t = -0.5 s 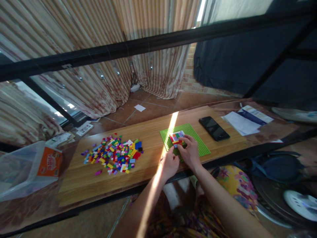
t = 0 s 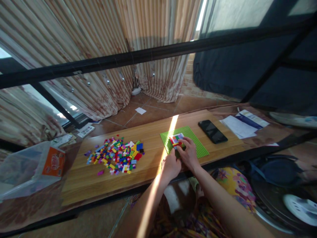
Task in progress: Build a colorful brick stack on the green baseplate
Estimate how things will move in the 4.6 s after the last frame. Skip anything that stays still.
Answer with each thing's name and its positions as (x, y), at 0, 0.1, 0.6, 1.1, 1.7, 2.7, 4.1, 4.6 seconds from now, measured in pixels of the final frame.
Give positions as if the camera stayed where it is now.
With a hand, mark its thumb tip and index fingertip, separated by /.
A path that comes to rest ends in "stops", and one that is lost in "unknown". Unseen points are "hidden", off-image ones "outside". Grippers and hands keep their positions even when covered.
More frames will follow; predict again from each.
left hand: (179, 159)/(178, 151) (178, 161)/(177, 151) (152, 195)/(152, 190) (138, 207)/(142, 198) (139, 201)/(142, 191) (172, 149)/(164, 140) (173, 146)/(174, 144) (175, 143)/(174, 141)
right hand: (178, 145)/(178, 141) (179, 145)/(179, 140) (194, 153)/(193, 148) (190, 159)/(189, 152) (192, 153)/(189, 148) (179, 142)/(178, 134) (182, 139)/(181, 141) (182, 138)/(182, 140)

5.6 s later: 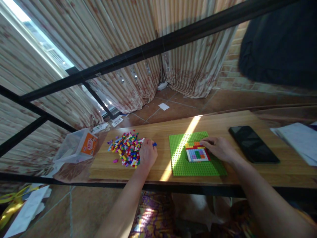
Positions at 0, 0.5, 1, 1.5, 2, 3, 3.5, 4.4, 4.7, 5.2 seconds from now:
blue brick: (154, 144) (183, 147) (191, 143) (194, 142) stops
left hand: (153, 147)/(154, 144) (183, 151)/(186, 147) (192, 147)/(191, 144) (196, 146)/(193, 145) (198, 150)/(196, 148) (195, 148)/(191, 143) (196, 147)/(193, 143) (150, 147)/(148, 146) (148, 146)/(146, 143) (153, 147)/(152, 146)
right hand: (201, 142)/(200, 144) (202, 141)/(200, 145) (202, 141)/(200, 144) (198, 142)/(193, 141) (198, 142)/(193, 143) (195, 142)/(193, 144) (194, 142)/(192, 143) (194, 142)/(193, 145) (196, 139)/(195, 146) (196, 140)/(194, 144)

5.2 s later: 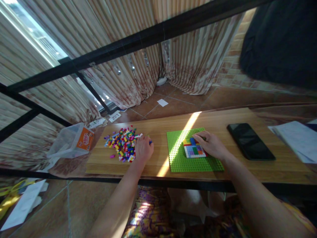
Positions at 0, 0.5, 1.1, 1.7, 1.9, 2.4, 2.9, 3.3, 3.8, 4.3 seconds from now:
blue brick: (150, 142) (156, 143) (196, 150) (196, 151) (196, 152) (195, 150) (194, 150) (196, 153) stops
left hand: (151, 143)/(150, 142) (158, 146)/(156, 142) (196, 157)/(197, 149) (200, 159)/(196, 151) (200, 159)/(196, 151) (200, 158)/(196, 150) (198, 156)/(196, 152) (190, 160)/(190, 151) (138, 156)/(138, 151) (139, 160)/(137, 156)
right hand: (194, 136)/(192, 140) (194, 136)/(192, 140) (195, 136)/(193, 140) (195, 136)/(194, 142) (194, 140)/(191, 138) (195, 152)/(192, 137) stops

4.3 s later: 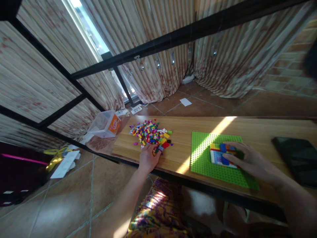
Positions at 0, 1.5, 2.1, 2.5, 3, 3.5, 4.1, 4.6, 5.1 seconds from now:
yellow brick: (163, 141) (163, 141) (182, 142) (198, 143) (217, 147) (214, 150) (217, 150) (215, 150) (214, 151)
left hand: (160, 151)/(158, 147) (163, 143)/(166, 137) (164, 141)/(167, 138) (197, 145)/(198, 139) (216, 143)/(217, 143) (210, 147)/(210, 147) (213, 149)/(212, 147) stops

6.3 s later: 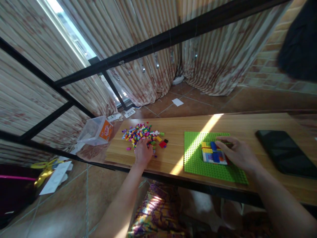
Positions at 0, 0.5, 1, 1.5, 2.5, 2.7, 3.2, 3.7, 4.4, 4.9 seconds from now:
yellow brick: (158, 139) (160, 140) (185, 137) (223, 143) (221, 151) stops
left hand: (150, 145)/(152, 142) (156, 141)/(159, 136) (183, 139)/(185, 141) (214, 138)/(213, 147) (219, 149)/(206, 136) (219, 149)/(206, 137) (205, 143)/(201, 137) (166, 152)/(166, 150) (149, 148)/(152, 144) (162, 145)/(163, 141)
right hand: (216, 142)/(216, 140) (215, 142)/(214, 140) (223, 139)/(219, 135) (228, 147)/(222, 144) (224, 151)/(219, 151) (224, 152)/(219, 151) (233, 149)/(226, 144) (228, 145)/(225, 145) (223, 144)/(221, 144) (223, 143)/(221, 144)

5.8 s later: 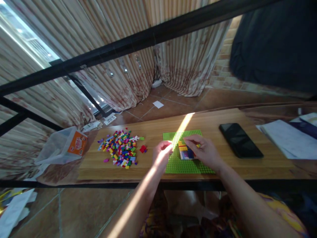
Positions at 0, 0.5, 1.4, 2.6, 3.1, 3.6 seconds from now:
small black brick: (171, 146) (171, 151) (187, 145) (189, 148) stops
left hand: (174, 147)/(173, 145) (170, 154)/(173, 150) (188, 150)/(186, 148) (170, 151)/(169, 151) stops
right hand: (188, 142)/(184, 141) (194, 139)/(190, 140) (189, 144)/(185, 146) (189, 146)/(187, 149) (188, 147)/(189, 150) (190, 147)/(190, 152)

